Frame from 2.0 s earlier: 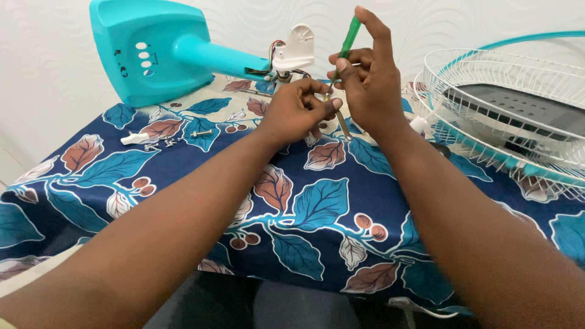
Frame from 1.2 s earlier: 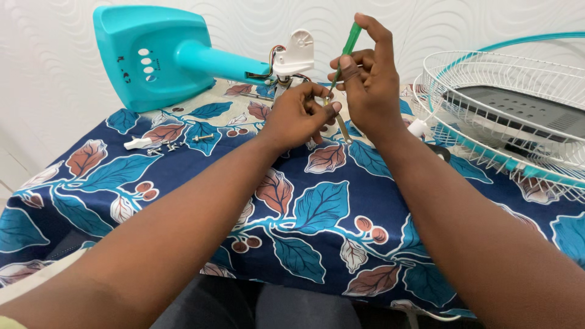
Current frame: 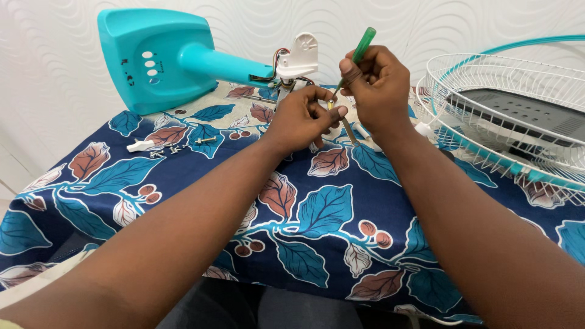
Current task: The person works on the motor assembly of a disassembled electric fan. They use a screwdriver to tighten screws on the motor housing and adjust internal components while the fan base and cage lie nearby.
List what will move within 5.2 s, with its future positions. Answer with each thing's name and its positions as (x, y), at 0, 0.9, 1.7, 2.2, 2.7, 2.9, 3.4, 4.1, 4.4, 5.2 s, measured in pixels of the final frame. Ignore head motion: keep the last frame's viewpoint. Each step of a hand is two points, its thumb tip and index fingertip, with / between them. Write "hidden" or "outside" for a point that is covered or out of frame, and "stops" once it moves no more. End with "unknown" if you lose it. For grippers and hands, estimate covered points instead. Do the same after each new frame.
green-handled screwdriver: (356, 58) (350, 56) (350, 57) (350, 57) (348, 62) (347, 63) (343, 58) (353, 62) (344, 59) (347, 57)
flat metal linkage arm: (346, 125) (347, 124) (348, 124) (348, 125) (350, 126) (349, 123) (347, 117) (344, 107) stops
right hand: (343, 62)/(346, 60) (342, 63)/(343, 50) (342, 63)/(339, 56) (342, 65)/(340, 58) (331, 69)/(351, 73) (329, 70)/(350, 73) (336, 67)/(335, 60) (334, 74)/(366, 27) (333, 69)/(343, 32) (344, 68)/(365, 26)

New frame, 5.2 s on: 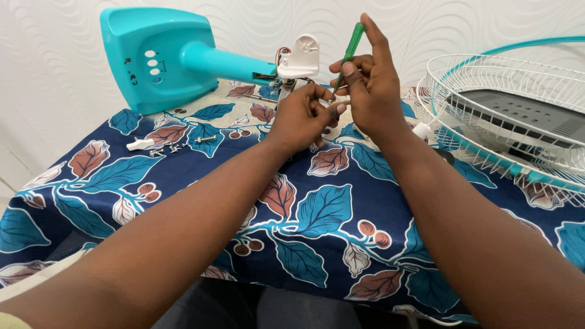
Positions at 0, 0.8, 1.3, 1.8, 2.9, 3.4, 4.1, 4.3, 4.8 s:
green-handled screwdriver: (348, 57) (335, 58) stops
left hand: (342, 108)/(331, 101) (320, 88)/(318, 85) (345, 43)/(327, 33) (345, 45)/(328, 45) (340, 44)/(339, 14) (345, 39)/(334, 12) (344, 41)/(335, 16) stops
right hand: (346, 67)/(366, 25) (330, 82)/(333, 65) (331, 83)/(333, 73) (325, 114)/(335, 97) (325, 112)/(340, 102) stops

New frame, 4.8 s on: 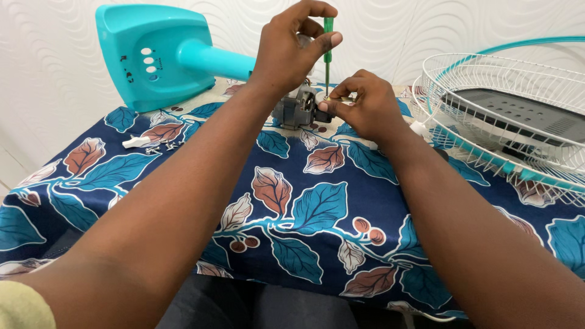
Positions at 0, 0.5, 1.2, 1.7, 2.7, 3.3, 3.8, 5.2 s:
left hand: (341, 40)/(332, 14) (343, 41)/(335, 16) (338, 31)/(334, 20) (337, 31)/(340, 24) (340, 34)/(334, 29) (338, 34)/(332, 24) (339, 34)/(331, 30) (334, 23)/(330, 28)

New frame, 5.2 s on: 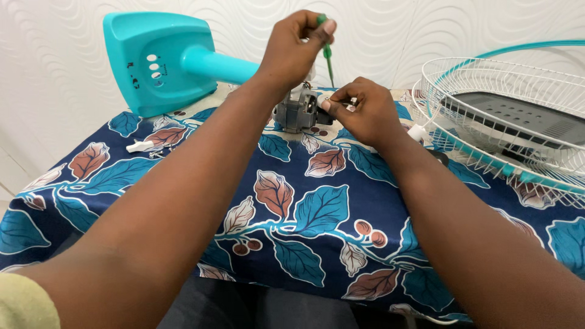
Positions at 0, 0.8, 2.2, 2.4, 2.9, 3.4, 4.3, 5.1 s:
green-handled screwdriver: (327, 51) (320, 56) (325, 55) (348, 52) (362, 82) (362, 93) (362, 93) (346, 95)
grey fan motor with black gearbox: (301, 112) (301, 112) (301, 112) (301, 112) (301, 112) (306, 109) (305, 106) (302, 99)
flat metal linkage arm: (346, 104) (330, 112) (332, 102) (332, 102) (331, 101) (331, 101) (330, 88) (324, 85)
left hand: (334, 27)/(329, 31) (332, 32)/(323, 36) (335, 32)/(330, 30) (351, 60)/(348, 50) (338, 83)/(329, 35) (301, 88)/(279, 44) (302, 85)/(269, 81) (308, 115)/(271, 72)
right hand: (324, 106)/(333, 103) (342, 96)/(339, 89) (332, 104)/(339, 92) (335, 95)/(344, 74) (342, 84)/(341, 86) (334, 101)/(347, 95) (346, 94)/(356, 88) (324, 121)/(343, 86)

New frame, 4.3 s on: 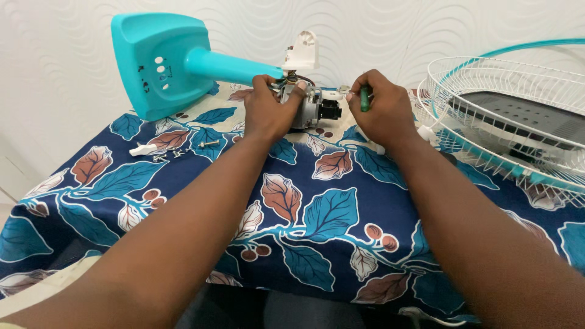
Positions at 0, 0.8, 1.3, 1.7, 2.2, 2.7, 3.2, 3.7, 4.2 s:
green-handled screwdriver: (364, 95) (348, 97) (346, 102) (361, 99) (346, 106) (347, 105) (351, 101) (344, 96) (346, 94)
grey fan motor with black gearbox: (307, 108) (304, 101) (302, 102) (303, 102) (302, 96) (302, 97) (305, 93) (303, 97) (312, 98)
teal fan base and stand: (179, 65) (182, 65) (194, 70) (194, 71) (194, 71) (195, 69) (189, 67) (184, 66) (185, 69)
flat metal linkage arm: (331, 90) (326, 87) hidden hidden hidden hidden hidden (309, 73) (307, 74)
left hand: (304, 87)/(270, 83) (309, 117)/(272, 75) (300, 99)/(270, 86) (297, 94)/(270, 88) (296, 92)/(275, 85) (296, 96)/(281, 84) (307, 114)/(286, 83) (315, 123)/(280, 90) (311, 100)/(298, 94)
right hand: (348, 96)/(357, 90) (325, 123)/(344, 88) (321, 113)/(342, 94) (338, 91)/(341, 93) (322, 103)/(335, 106) (325, 103)/(336, 104) (335, 104)/(346, 94) (313, 112)/(336, 88) (322, 109)/(338, 83)

